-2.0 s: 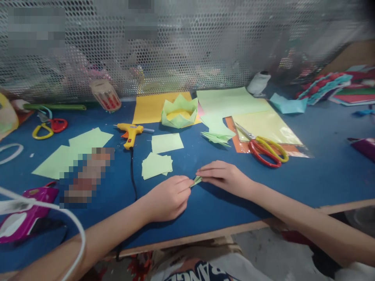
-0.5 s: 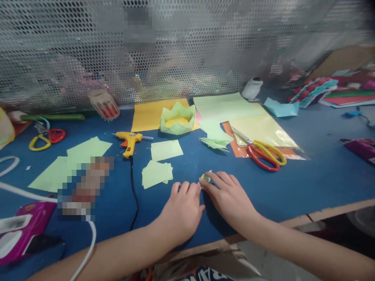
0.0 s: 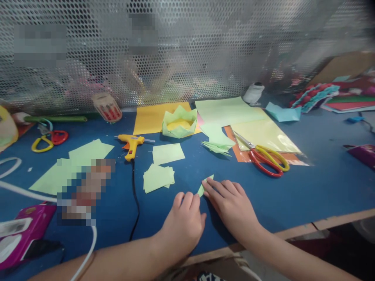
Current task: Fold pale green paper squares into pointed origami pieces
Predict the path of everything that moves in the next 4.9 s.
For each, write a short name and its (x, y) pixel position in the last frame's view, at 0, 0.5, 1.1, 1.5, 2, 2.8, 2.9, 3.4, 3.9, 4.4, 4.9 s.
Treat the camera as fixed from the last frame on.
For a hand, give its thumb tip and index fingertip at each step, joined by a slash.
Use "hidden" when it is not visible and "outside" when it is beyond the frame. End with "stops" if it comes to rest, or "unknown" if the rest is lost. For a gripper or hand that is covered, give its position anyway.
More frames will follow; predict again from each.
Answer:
narrow pointed pale green origami piece: (204, 186) (204, 189) (205, 177) (206, 168) (207, 160) stops
pale green origami paper: hidden hidden hidden hidden hidden (180, 164) (182, 171) (192, 182) (192, 179) stops
flat pale green paper rectangle: (168, 153) (168, 153) (168, 153) (165, 155) (170, 154) (178, 153) stops
left hand: (202, 212)/(201, 207) (200, 210)/(198, 208) (202, 217)/(207, 212) (203, 216)/(206, 213) (203, 216)/(206, 212) (203, 217)/(206, 212) (202, 216)/(206, 213) (204, 219)/(209, 210) (205, 218)/(205, 196) stops
right hand: (208, 192)/(202, 184) (205, 191)/(199, 184) (184, 152)/(179, 141) (167, 154)/(166, 146) unknown

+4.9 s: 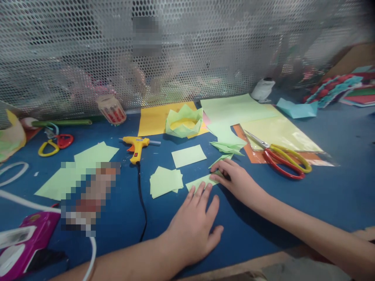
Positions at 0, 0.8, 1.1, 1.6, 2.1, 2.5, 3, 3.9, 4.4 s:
pale green origami paper: (203, 182) (205, 182) (201, 186) (203, 180) (200, 175) (198, 175) (199, 175) stops
left hand: (222, 227)/(218, 199) (220, 225)/(208, 202) (218, 222)/(207, 199) (218, 231)/(223, 215) (218, 223)/(213, 203) (219, 224)/(213, 205) (217, 222)/(211, 204) (215, 221)/(211, 207) (215, 219)/(209, 204)
right hand: (212, 174)/(213, 175) (224, 172)/(214, 173) (203, 188)/(192, 179) (209, 185)/(204, 189) (209, 191)/(208, 189) (204, 187)/(208, 188) (204, 186)/(212, 187) (209, 187)/(202, 187) (213, 189)/(203, 191)

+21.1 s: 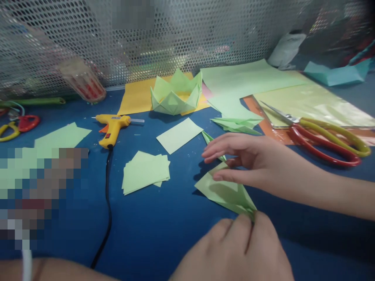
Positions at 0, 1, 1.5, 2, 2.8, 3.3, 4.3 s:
pale green origami paper: (226, 191) (226, 192) (233, 197) (234, 197) (233, 196) (236, 197) (232, 201)
right hand: (213, 175)/(203, 162) (224, 174)/(216, 169) (231, 174)/(226, 183) (232, 178)/(222, 186) (232, 173)/(213, 171) (239, 176)/(220, 177) (228, 190)/(213, 179)

